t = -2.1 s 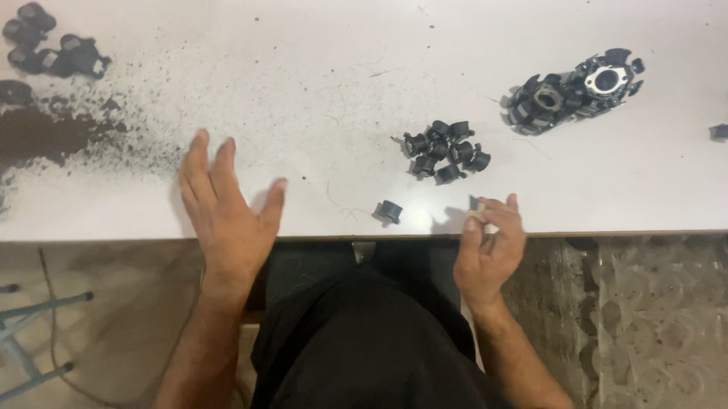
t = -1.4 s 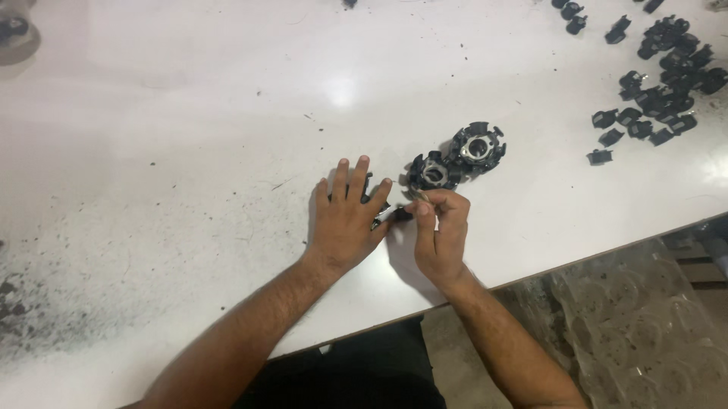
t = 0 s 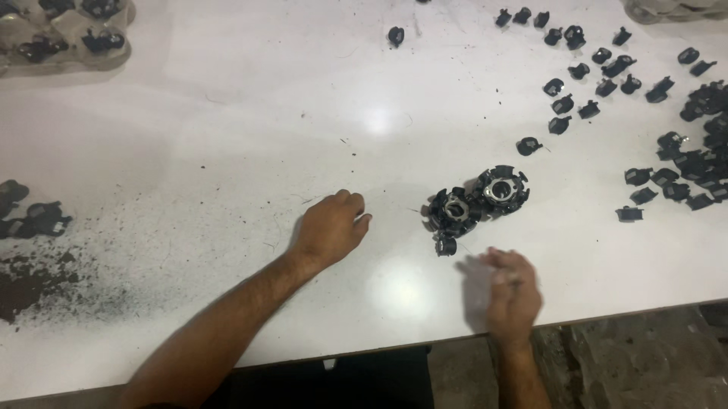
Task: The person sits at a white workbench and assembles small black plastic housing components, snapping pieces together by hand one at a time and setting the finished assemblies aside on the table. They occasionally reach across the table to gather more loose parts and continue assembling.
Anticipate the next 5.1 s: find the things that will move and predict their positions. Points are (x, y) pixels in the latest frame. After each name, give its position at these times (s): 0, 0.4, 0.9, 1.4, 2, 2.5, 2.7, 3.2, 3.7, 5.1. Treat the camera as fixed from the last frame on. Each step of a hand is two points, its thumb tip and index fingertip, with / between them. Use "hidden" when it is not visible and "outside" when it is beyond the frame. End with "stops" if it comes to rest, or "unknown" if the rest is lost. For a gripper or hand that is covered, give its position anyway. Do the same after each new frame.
small blade with taped handle: (512, 276) hidden hidden hidden (411, 278) (411, 292) (406, 295) (368, 308) (344, 306) (342, 352)
black plastic bobbin: (446, 245) (489, 245) (528, 146) stops
bunch of black plastic bobbins: (28, 214) (28, 214) (28, 214) (28, 214) (165, 205) (289, 270) (285, 263) stops
black plastic bobbin: hidden hidden hidden hidden hidden (294, 294) (294, 294) (301, 308) (326, 325) (332, 332)
left hand: (365, 222)/(356, 216) (252, 289)/(242, 268) (207, 294)/(185, 273) (127, 321)/(127, 290) (199, 233)/(193, 201) (286, 281)/(282, 239) (241, 305)/(233, 286) (305, 323)/(299, 297) (298, 341)/(295, 312) (326, 348)/(324, 347)
right hand: (492, 270)/(488, 259) (461, 277)/(459, 266) (481, 212)/(475, 199) (185, 328)/(182, 328) (401, 279)/(393, 273) (407, 299)/(408, 286) (404, 308)/(408, 293) (365, 332)/(362, 320) (328, 341)/(337, 320) (340, 360)/(341, 353)

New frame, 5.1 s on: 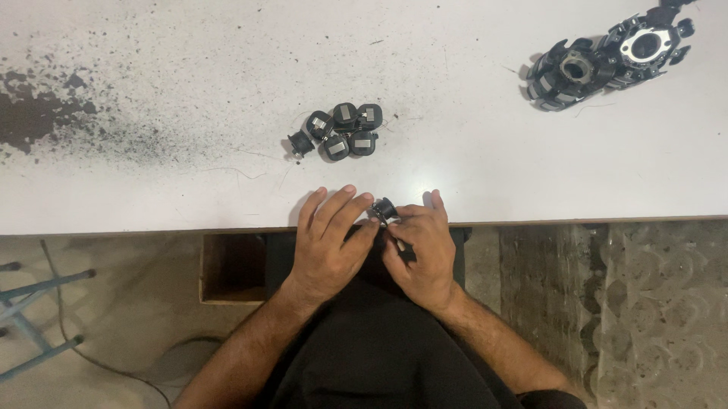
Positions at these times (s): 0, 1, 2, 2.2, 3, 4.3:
small blade with taped handle: (392, 231) (385, 227) (391, 204) (392, 199) hidden (445, 188)
black plastic bobbin: (384, 209) (380, 209) (374, 208) (371, 209) (373, 213) (435, 168)
left hand: (376, 225)/(375, 223) (368, 224)/(369, 217) (351, 222)/(353, 215) (352, 220)/(353, 211) (356, 216)/(354, 208) (380, 165)/(356, 135)
right hand: (388, 238)/(393, 230) (386, 234)/(387, 233) (377, 225)/(387, 204) (376, 227)/(386, 207) (377, 232)/(387, 212) (439, 196)/(444, 186)

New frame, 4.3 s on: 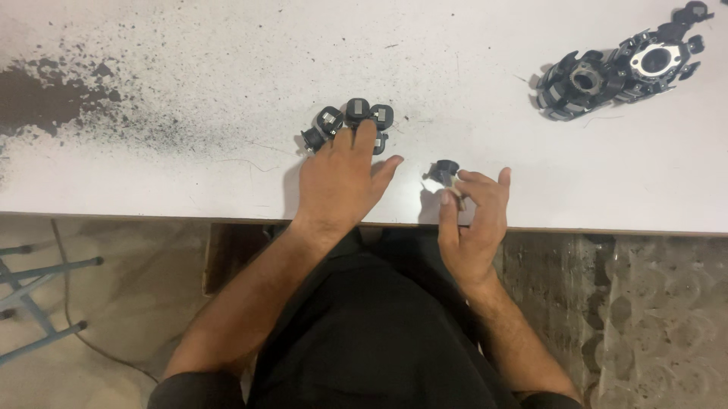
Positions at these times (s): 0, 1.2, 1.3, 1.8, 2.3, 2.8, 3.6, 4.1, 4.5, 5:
small blade with taped handle: (453, 192) (406, 194) (406, 193) (393, 228) (391, 228) (387, 233) (415, 194) (402, 190) (404, 192) (391, 235)
black plastic bobbin: (444, 172) (455, 135) stops
left hand: (390, 166)/(369, 135) (375, 223)/(376, 212) (372, 225)/(372, 216) (375, 226)/(372, 218) (380, 227)/(378, 223) (372, 223)/(371, 217) (363, 218)/(357, 192) (361, 216)/(362, 210) (366, 213)/(367, 206) (373, 220)/(365, 214)
right hand: (446, 199)/(452, 190) (384, 229)/(399, 207) (383, 228)/(399, 207) (392, 238)/(398, 230) (388, 239)/(393, 234) (387, 240)/(392, 240) (397, 228)/(400, 207) (380, 223)/(391, 201) (384, 229)/(393, 205) (389, 239)/(395, 231)

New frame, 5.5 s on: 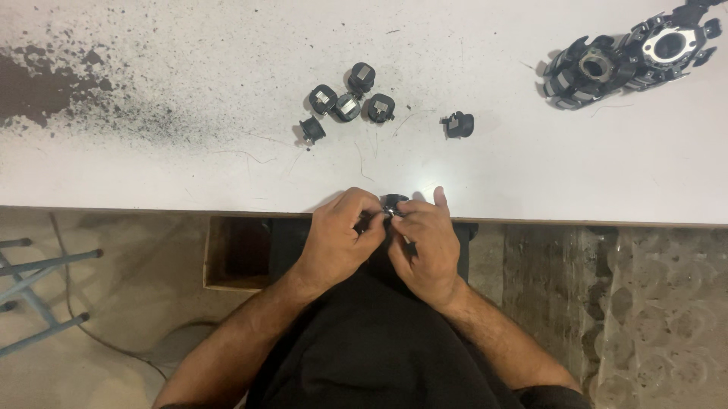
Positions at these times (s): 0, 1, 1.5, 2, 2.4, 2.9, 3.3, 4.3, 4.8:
small blade with taped handle: (395, 218) (405, 178) (406, 185) (392, 226) (388, 218) (387, 220) (386, 221) (401, 175) (396, 173)
black plastic bobbin: (392, 204) (477, 154) stops
black plastic bobbin: (380, 108) (389, 201) (381, 202) stops
left hand: (382, 215)/(375, 207) (382, 224)/(386, 197) (366, 220)/(367, 212) (365, 218)/(364, 211) (373, 215)/(371, 215) (368, 215)/(367, 207) (368, 216)/(369, 207) (360, 208)/(359, 194) (360, 206)/(359, 197)
right hand: (397, 227)/(398, 222) (392, 219)/(396, 189) (382, 221)/(395, 200) (392, 235)/(397, 228) (388, 228)/(392, 221) (388, 229)/(392, 224) (387, 228)/(389, 228) (381, 212)/(392, 189) (375, 212)/(390, 189)

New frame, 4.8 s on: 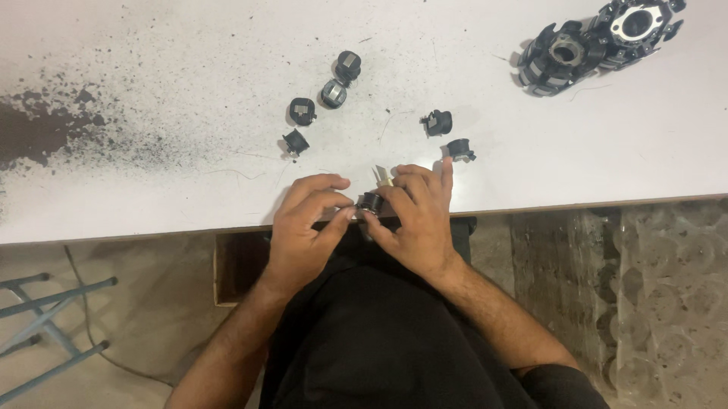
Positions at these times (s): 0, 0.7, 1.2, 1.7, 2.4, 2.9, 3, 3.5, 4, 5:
small blade with taped handle: (383, 176) (465, 177) (494, 166) (389, 178) (394, 181) (386, 225) (386, 227) (455, 174) (393, 174) (381, 186)
black plastic bobbin: (370, 203) (370, 201) (370, 200) (369, 201) (373, 207) (376, 207) (376, 207) (426, 150) stops
black plastic bobbin: (295, 142) (295, 142) (295, 142) (295, 142) (295, 142) (295, 142) (295, 142) (294, 138) (356, 201) (333, 210)
left hand: (351, 212)/(349, 203) (361, 213)/(360, 202) (362, 212)/(362, 202) (350, 216)/(348, 206) (355, 218)/(350, 213) (368, 222)/(358, 218) (368, 222)/(358, 218) (316, 179)/(319, 154) (350, 209)/(360, 182) (337, 231)/(336, 221)
right hand: (367, 216)/(379, 192) (430, 208)/(441, 194) (440, 204)/(460, 183) (370, 215)/(381, 191) (381, 223)/(388, 200) (386, 235)/(388, 228) (387, 235)/(387, 228) (445, 188)/(450, 179) (377, 219)/(383, 192) (366, 219)/(375, 202)

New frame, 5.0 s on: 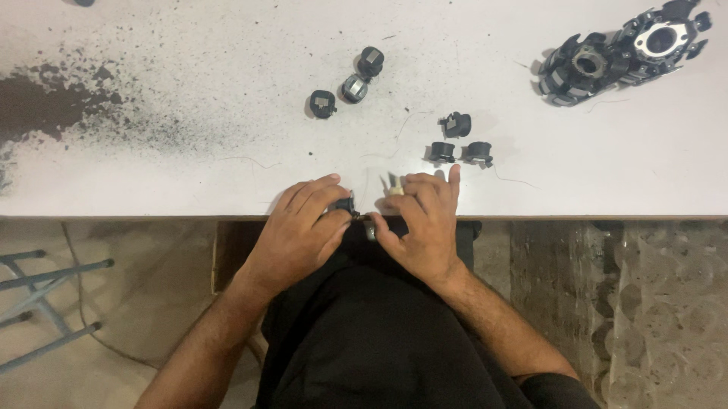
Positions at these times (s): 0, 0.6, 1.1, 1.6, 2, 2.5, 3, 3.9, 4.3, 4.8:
small blade with taped handle: (394, 185) (354, 171) (370, 171) (384, 170) (401, 188) (379, 211) (376, 211) hidden hidden (391, 169)
black plastic bobbin: (344, 206) (354, 195) (369, 190) stops
left hand: (346, 227)/(346, 217) (347, 212)/(350, 203) (335, 239)/(329, 225) (359, 203)/(359, 193) (361, 207)/(358, 196) (362, 203)/(361, 198) (363, 201)/(362, 194) (360, 202)/(358, 194) (358, 195)/(356, 180) (357, 194)/(357, 185)
right hand: (375, 217)/(387, 200) (364, 211)/(352, 179) (372, 208)/(380, 179) (372, 209)/(384, 183) (393, 212)/(397, 199) (380, 217)/(384, 208) (379, 216)/(382, 209) (381, 211)/(376, 205) (377, 205)/(389, 175) (372, 204)/(385, 179)

